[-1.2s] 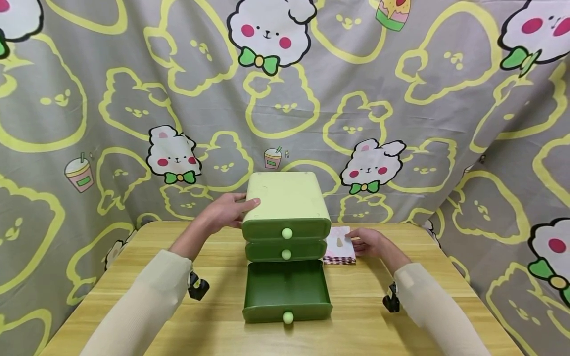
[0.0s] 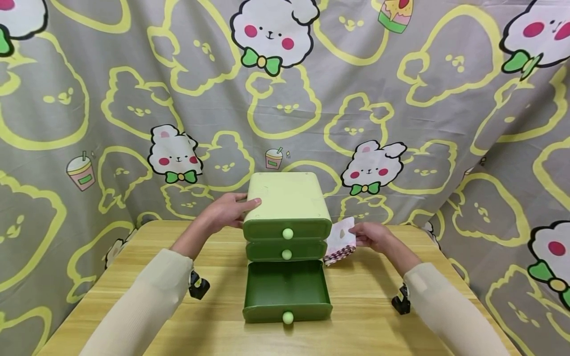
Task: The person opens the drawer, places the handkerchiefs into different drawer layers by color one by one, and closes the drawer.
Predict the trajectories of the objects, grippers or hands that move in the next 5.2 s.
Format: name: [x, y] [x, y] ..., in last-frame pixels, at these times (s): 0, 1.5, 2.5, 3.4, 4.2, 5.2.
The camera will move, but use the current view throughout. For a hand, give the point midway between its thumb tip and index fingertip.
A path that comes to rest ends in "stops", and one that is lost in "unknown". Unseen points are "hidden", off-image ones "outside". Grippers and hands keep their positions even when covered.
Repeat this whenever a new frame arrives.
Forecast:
stack of folded handkerchiefs: [340, 241] [352, 264] [305, 281] [282, 286] [297, 294] [291, 282]
right hand: [349, 234] [353, 248] [310, 264] [291, 272] [311, 288] [304, 284]

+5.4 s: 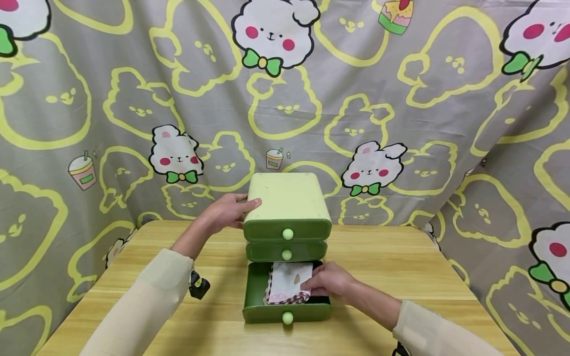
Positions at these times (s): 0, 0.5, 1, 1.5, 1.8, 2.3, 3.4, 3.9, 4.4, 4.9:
green drawer with round knob: [287, 299] [287, 299] [287, 299] [287, 299] [287, 299] [287, 299] [287, 299] [287, 299] [287, 295] [286, 286]
right hand: [303, 289] [307, 287] [303, 277] [304, 280] [305, 280] [304, 275] [289, 326] [287, 335] [285, 325] [285, 302]

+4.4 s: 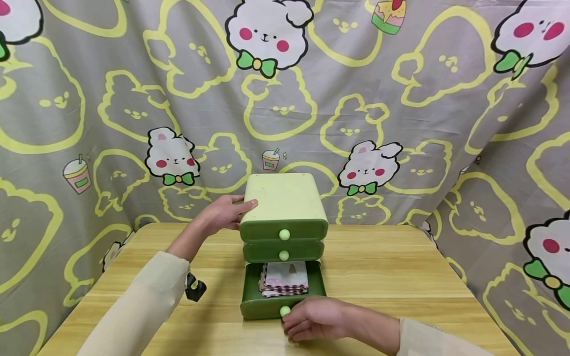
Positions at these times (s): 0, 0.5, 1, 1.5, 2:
green drawer with round knob: [284, 296] [283, 286] [283, 277] [283, 273] [282, 271]
right hand: [283, 326] [283, 303] [282, 286] [282, 279] [281, 278]

